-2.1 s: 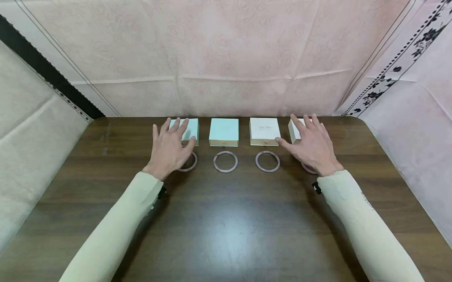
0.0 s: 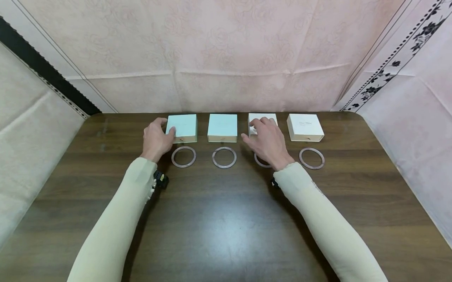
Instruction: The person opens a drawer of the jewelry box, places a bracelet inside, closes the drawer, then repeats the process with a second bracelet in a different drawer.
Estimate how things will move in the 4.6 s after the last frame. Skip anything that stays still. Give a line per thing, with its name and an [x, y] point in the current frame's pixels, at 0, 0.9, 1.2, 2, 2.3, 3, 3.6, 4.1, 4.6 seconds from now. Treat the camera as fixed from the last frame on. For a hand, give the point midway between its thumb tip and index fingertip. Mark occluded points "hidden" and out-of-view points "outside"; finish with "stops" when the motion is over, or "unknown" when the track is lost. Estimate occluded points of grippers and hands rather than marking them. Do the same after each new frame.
right hand: [245, 131] [232, 131] [227, 131] [215, 131] [212, 131] [204, 132] [198, 132] [194, 133] [188, 132]

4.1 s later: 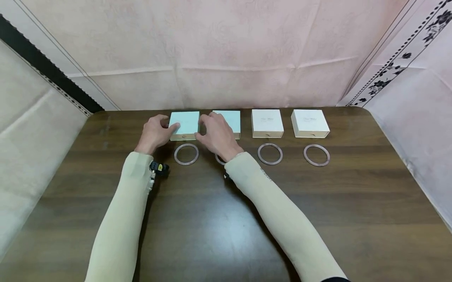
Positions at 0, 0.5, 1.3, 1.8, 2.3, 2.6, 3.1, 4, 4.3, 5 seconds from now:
right hand: [196, 130] [190, 129] [189, 136] [186, 137] [183, 138] [185, 137] [185, 139] [184, 141] stops

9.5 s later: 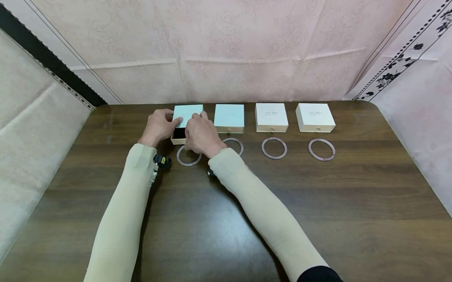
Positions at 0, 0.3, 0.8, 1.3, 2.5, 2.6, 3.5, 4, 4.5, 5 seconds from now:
right hand: [188, 144] [188, 145] [187, 145] [187, 146] [187, 149] [187, 149] [187, 150] [188, 150] [182, 153] [182, 162]

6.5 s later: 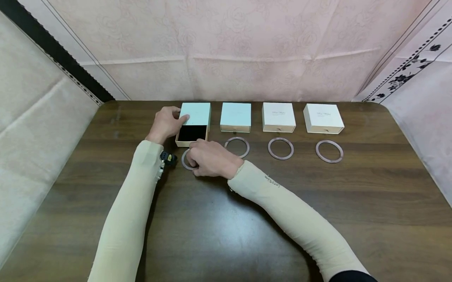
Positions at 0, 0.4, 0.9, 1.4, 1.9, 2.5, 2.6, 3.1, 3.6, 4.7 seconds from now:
pale lilac bangle bracelet: [194, 159] [194, 159] [193, 159] [192, 159] [193, 160] [191, 159] [191, 159] [190, 158] [189, 158] [187, 151]
right hand: [197, 170] [199, 170] [198, 169] [195, 170] [194, 169] [194, 168] [193, 168] [193, 167] [193, 166] [190, 156]

